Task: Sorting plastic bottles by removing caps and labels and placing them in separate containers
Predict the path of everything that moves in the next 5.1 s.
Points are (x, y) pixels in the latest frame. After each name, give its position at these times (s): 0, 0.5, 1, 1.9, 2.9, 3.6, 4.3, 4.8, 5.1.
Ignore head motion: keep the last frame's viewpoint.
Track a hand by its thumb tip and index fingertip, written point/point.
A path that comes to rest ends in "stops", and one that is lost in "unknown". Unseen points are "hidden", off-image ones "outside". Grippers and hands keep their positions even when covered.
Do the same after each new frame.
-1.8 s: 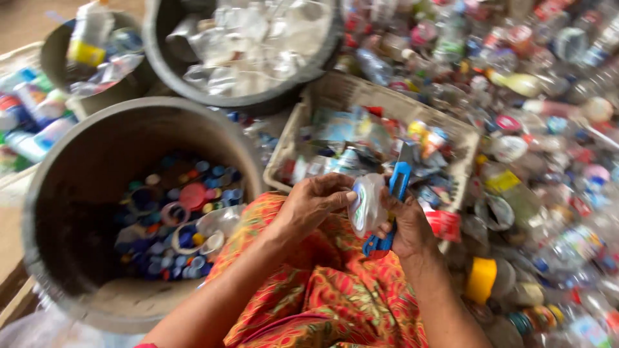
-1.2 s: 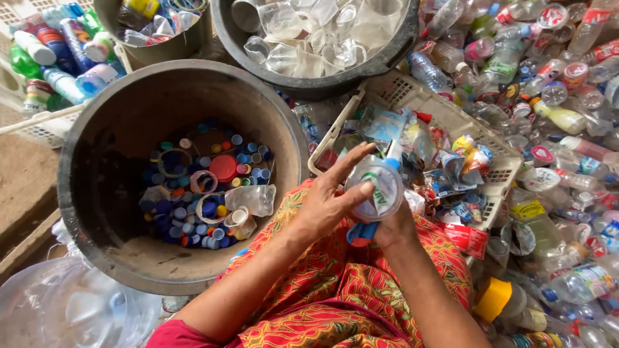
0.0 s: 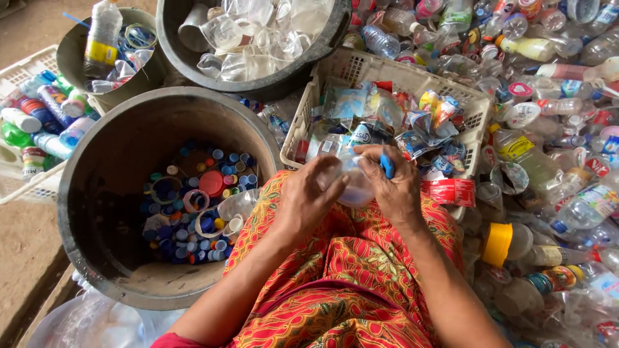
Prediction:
blue utility knife: (387, 166) (360, 148) (356, 119) (418, 150) (354, 161) (347, 168) (341, 159) (358, 172) (340, 177)
small clear plastic water cup: (350, 180) (344, 164) (331, 152) (318, 150) (313, 164) (316, 155) stops
left hand: (344, 175)/(340, 162) (340, 148)/(336, 148) (329, 144)/(328, 146) (305, 138)/(301, 146) (307, 184)/(306, 179) (311, 170)/(310, 173) (316, 173)/(319, 173) (312, 170)/(309, 174) (315, 172)/(312, 173)
right hand: (362, 157)/(363, 160) (342, 139)/(349, 143) (347, 112)/(353, 119) (398, 140)/(408, 124) (340, 162)/(336, 156) (355, 171)/(349, 166) (328, 155)/(336, 159) (345, 175)/(344, 176) (350, 176)/(337, 167)

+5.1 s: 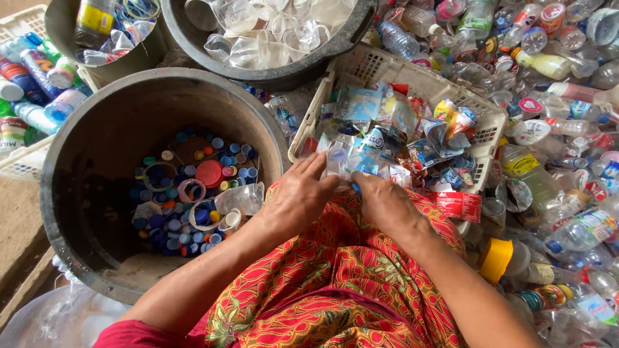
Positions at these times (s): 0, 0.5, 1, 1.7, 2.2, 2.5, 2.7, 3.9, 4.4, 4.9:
blue utility knife: (356, 187) (384, 172) (386, 190) (370, 203) (368, 186) (380, 197) (382, 202) (404, 166) (396, 190) (430, 173)
small clear plastic water cup: (338, 162) (345, 172) (345, 168) (348, 166) (352, 174) (347, 170) (347, 168) (346, 188) (360, 177) (347, 181)
left hand: (334, 181)/(331, 182) (342, 192)/(345, 190) (342, 191)/(339, 186) (342, 187)/(340, 185) (348, 194)/(351, 188) (335, 190)/(343, 185) (336, 186)/(342, 179) (344, 194)/(340, 189) (346, 198)/(359, 185) (343, 204)/(344, 199)
right hand: (367, 186)/(354, 175) (367, 173)/(371, 173) (377, 195)/(369, 190) (389, 204)/(372, 190) (364, 183)/(370, 180) (362, 181)/(364, 189) (365, 195)/(361, 189) (396, 177)/(391, 169) (380, 173)/(380, 183) (412, 162)/(415, 151)

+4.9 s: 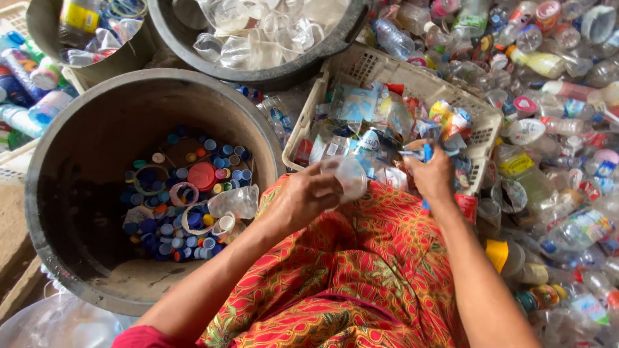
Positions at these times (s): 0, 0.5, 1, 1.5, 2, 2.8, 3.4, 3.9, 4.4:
blue utility knife: (427, 169) (351, 115) (344, 50) (374, 73) (490, 234) (561, 208) (506, 240) (511, 136) (488, 185)
small clear plastic water cup: (345, 178) (313, 100) (301, 52) hidden hidden hidden hidden hidden hidden
clear cup with torn film lid: (509, 194) (509, 194) (509, 194) (509, 194) (483, 198) (534, 165) (474, 244) hidden hidden
left hand: (342, 201)/(342, 196) (312, 122)/(313, 112) (298, 100)/(290, 74) (280, 113)/(276, 93) (328, 140)/(330, 128) (347, 162)/(352, 153) (324, 169)/(325, 167) (331, 170)/(335, 170) (337, 168)/(341, 171)
right hand: (409, 158)/(411, 147) (329, 103)/(329, 97) (318, 42)/(315, 46) (363, 68)/(361, 57) (486, 210)/(494, 214) (555, 182)/(567, 175) (495, 243)/(500, 246) (506, 135)/(512, 143) (486, 189)/(497, 181)

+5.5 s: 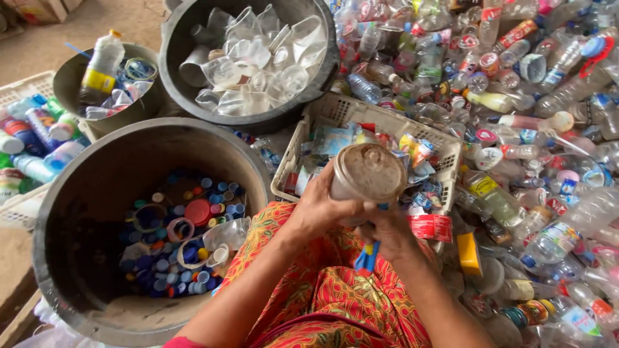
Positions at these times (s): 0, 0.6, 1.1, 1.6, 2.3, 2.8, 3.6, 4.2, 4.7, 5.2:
blue utility knife: (372, 242) (360, 190) (340, 191) (341, 185) (385, 193) (380, 160) (294, 118) (466, 214) (445, 198) (453, 203)
clear coffee cup with black lettering: (362, 189) (330, 172) (319, 173) (317, 172) (337, 163) (332, 152) (276, 50) stops
brown-stained round cup lid: (370, 172) (341, 170) hidden hidden (368, 174) hidden hidden (344, 163) stops
small clear plastic bottle: hidden hidden hidden hidden hidden hidden hidden (452, 177) (442, 190) (426, 182)
left hand: (373, 203)/(362, 162) (344, 183)/(325, 164) (333, 187)/(317, 175) (327, 188)/(314, 177) (338, 182)/(324, 151) (326, 168)/(317, 137) (273, 95)/(263, 84) (277, 105)/(268, 90) (263, 119)/(261, 113) (338, 163)/(349, 133)
right hand: (360, 202)/(367, 202) (337, 178)/(342, 162) (340, 179)/(337, 162) (339, 180)/(337, 164) (378, 160)/(368, 162) (359, 154)/(359, 138) (286, 84)/(291, 95) (463, 196)/(463, 194) (452, 207)/(451, 201) (444, 177)/(434, 177)

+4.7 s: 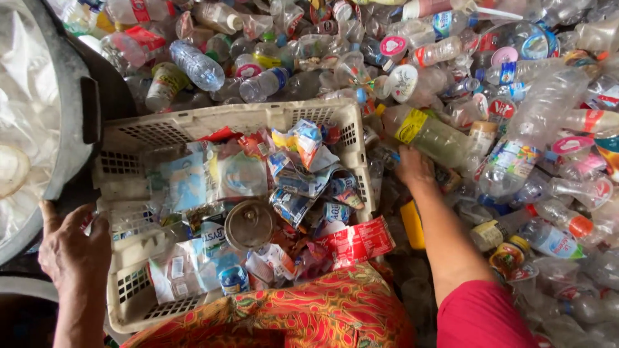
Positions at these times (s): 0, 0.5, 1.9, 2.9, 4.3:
blue utility knife: (397, 158) (407, 209) outside outside hidden
small clear plastic bottle: (389, 150) (363, 190) outside hidden hidden
large Aqua water bottle: (527, 135) (527, 135) hidden hidden outside
blue bottle cap: (486, 200) hidden hidden hidden outside
Aqua bottle label: (510, 159) (510, 159) hidden hidden (451, 336)
left hand: (97, 217)/(89, 208) (212, 288)/(196, 243) outside outside outside
right hand: (408, 166)/(404, 157) (382, 181)/(371, 177) outside outside unknown

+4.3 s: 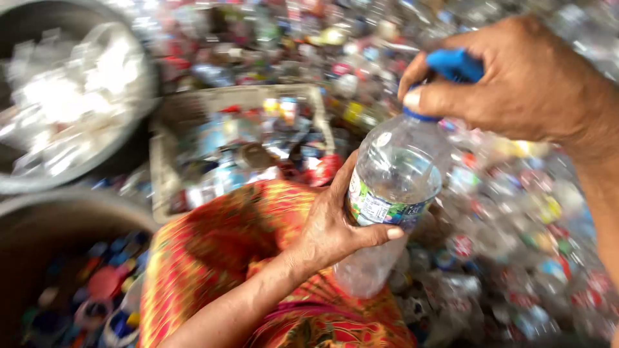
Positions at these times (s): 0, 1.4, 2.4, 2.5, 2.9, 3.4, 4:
blue utility knife: (455, 66) (105, 244) (112, 312) (77, 320) outside outside (95, 289)
large Aqua water bottle: (389, 203) outside outside (88, 344) outside outside (87, 341)
blue bottle cap: (422, 104) (75, 256) hidden hidden hidden hidden hidden
Aqua bottle label: (387, 205) outside outside outside outside outside outside
left hand: (391, 232)/(367, 152) outside outside outside outside outside outside
right hand: (424, 105)/(414, 90) (78, 265)/(70, 249) (110, 341)/(69, 324) outside/(40, 336) outside outside (93, 321)/(53, 307)

